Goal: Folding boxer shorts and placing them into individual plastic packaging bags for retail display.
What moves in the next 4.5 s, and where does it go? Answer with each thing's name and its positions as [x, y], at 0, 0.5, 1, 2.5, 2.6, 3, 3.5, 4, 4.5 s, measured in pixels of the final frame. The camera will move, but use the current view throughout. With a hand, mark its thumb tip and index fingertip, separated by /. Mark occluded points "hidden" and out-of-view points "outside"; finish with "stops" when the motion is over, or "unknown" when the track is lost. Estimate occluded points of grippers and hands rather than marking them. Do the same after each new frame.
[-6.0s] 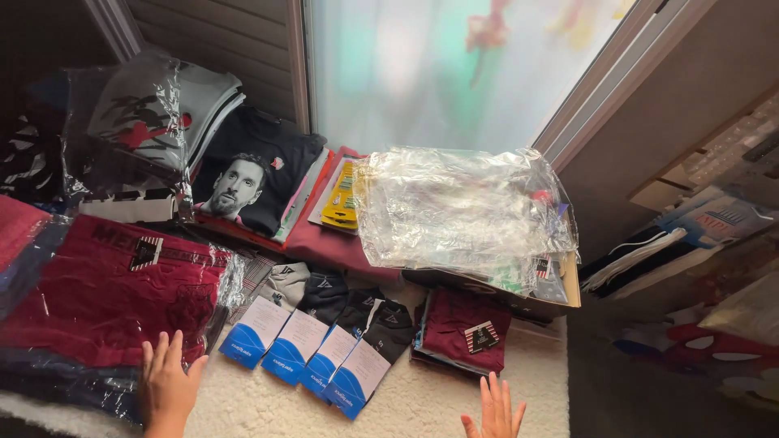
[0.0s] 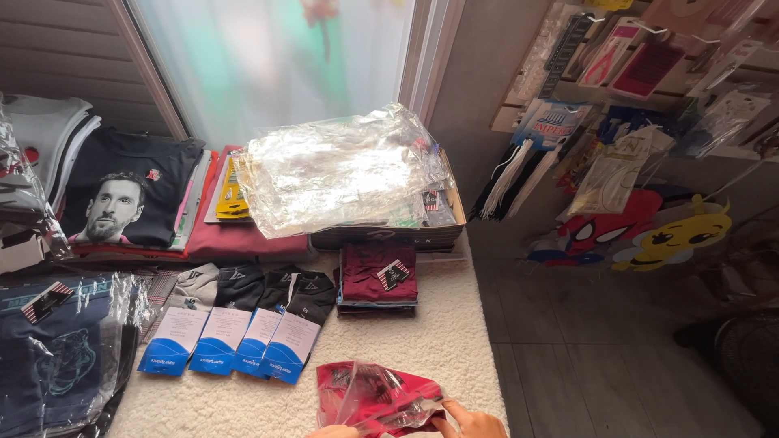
red boxer shorts: [380, 397] [365, 392] [379, 393] [405, 396] [399, 393] [359, 400] [368, 396] [389, 320] [385, 419]
clear plastic bag: [375, 394] [408, 396] [452, 388] hidden hidden [98, 307] stops
right hand: [434, 419]/[439, 400] [441, 408]/[440, 393] [446, 358]/[446, 362] [475, 396]/[480, 393] [470, 392]/[474, 381] [398, 421]/[398, 415] [427, 401]/[434, 402] [492, 368]/[505, 376] outside

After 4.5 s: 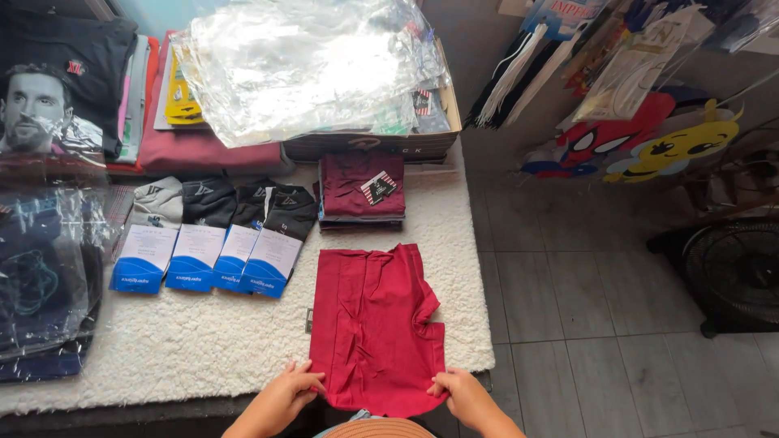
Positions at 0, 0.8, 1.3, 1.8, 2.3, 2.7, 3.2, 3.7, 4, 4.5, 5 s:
red boxer shorts: [375, 328] [374, 311] [373, 311] [376, 304] [376, 305] [378, 303] [374, 309] [376, 307] [378, 305] [375, 312] [372, 298]
left hand: [316, 392]/[324, 394] [318, 340]/[320, 345] [311, 337]/[301, 346] [329, 326]/[327, 346] [323, 324]/[332, 334] [326, 318]/[325, 325] [321, 336]/[300, 340] [371, 393]/[386, 352] [355, 401]/[361, 356] [321, 296]/[319, 279] [316, 267]/[317, 273]
right hand: [450, 391]/[437, 395] [442, 348]/[446, 357] [438, 335]/[444, 337] [434, 317]/[428, 324] [448, 310]/[439, 330] [449, 312]/[449, 325] [436, 328]/[448, 331] [385, 389]/[384, 342] [404, 392]/[398, 348] [437, 270]/[436, 270] [420, 257]/[415, 257]

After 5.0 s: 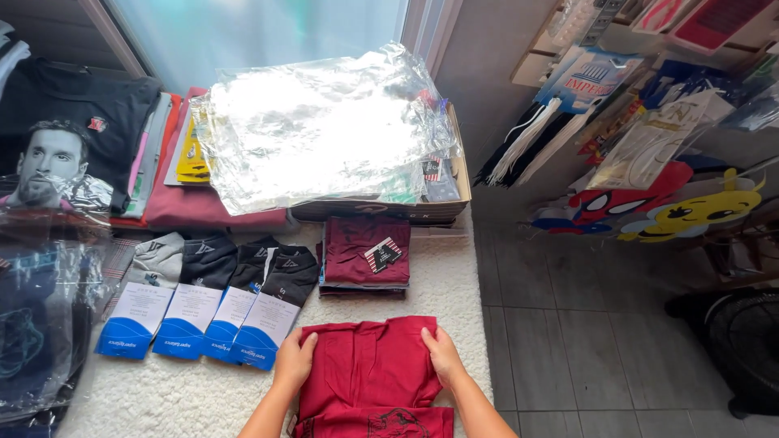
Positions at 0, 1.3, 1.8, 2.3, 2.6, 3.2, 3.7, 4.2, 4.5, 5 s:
red boxer shorts: [370, 375] [374, 368] [379, 361] [377, 358] [380, 359] [379, 367] [384, 389] stops
left hand: [314, 335]/[314, 341] [315, 318]/[305, 323] [312, 310]/[309, 315] [355, 356]/[362, 321] [330, 392]/[352, 317] [311, 325]/[324, 311] [314, 372]/[322, 375] [317, 370]/[324, 360] [301, 395]/[297, 390] [317, 399]/[309, 396]
right hand: [423, 329]/[418, 328] [432, 329]/[443, 336] [439, 304]/[445, 304] [366, 355]/[362, 322] [393, 348]/[404, 307] [434, 308]/[427, 298] [446, 364]/[438, 366] [432, 381]/[426, 368] [381, 392]/[379, 360] [364, 411]/[361, 370]

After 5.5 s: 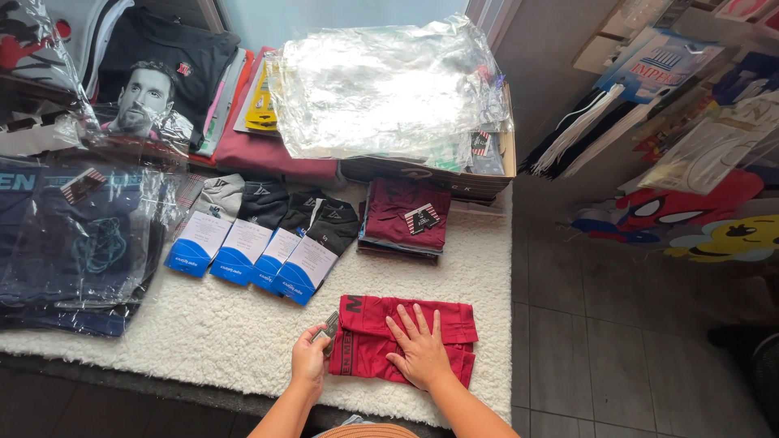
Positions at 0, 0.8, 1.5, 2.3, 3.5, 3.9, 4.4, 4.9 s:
red boxer shorts: [402, 342] [396, 344] [398, 341] [401, 342] [396, 344] [378, 340] [366, 340] [363, 337]
left hand: [327, 340]/[327, 325] [343, 314]/[335, 306] [347, 304]/[351, 294] [357, 298]/[354, 288] [418, 386]/[432, 351] [422, 330]/[421, 320] [360, 317]/[358, 317] [351, 312]/[358, 309]
right hand: [383, 355]/[386, 316] [445, 346]/[444, 333] [444, 339]/[448, 332] [460, 312]/[467, 300] [460, 337]/[465, 344] [426, 334]/[426, 328] [367, 384]/[371, 365] [358, 359]/[365, 326]

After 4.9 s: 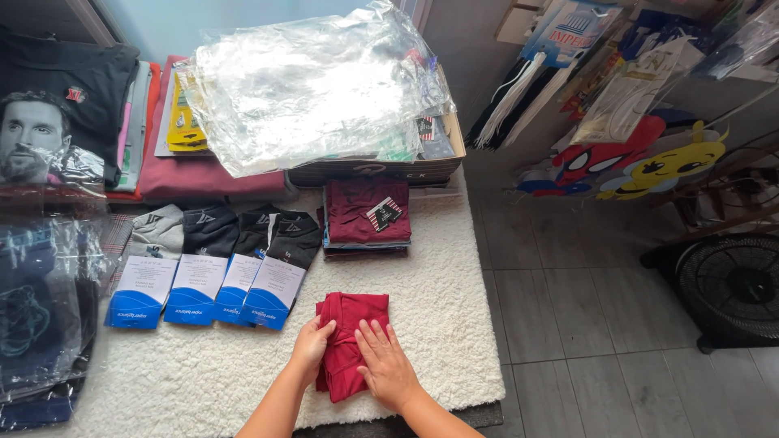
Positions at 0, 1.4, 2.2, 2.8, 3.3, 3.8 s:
red boxer shorts: [353, 343] [366, 317] [371, 342] [371, 338] [377, 238] [371, 215]
left hand: [335, 321]/[341, 316] [299, 317]/[354, 309] [325, 342]/[331, 321] [337, 317]/[343, 336] [343, 224]/[345, 221] [343, 194]/[340, 194]
right hand: [354, 367]/[354, 332] [363, 354]/[360, 355] [398, 386]/[398, 354] [393, 307]/[393, 315] [410, 218]/[405, 214] [403, 194]/[408, 188]

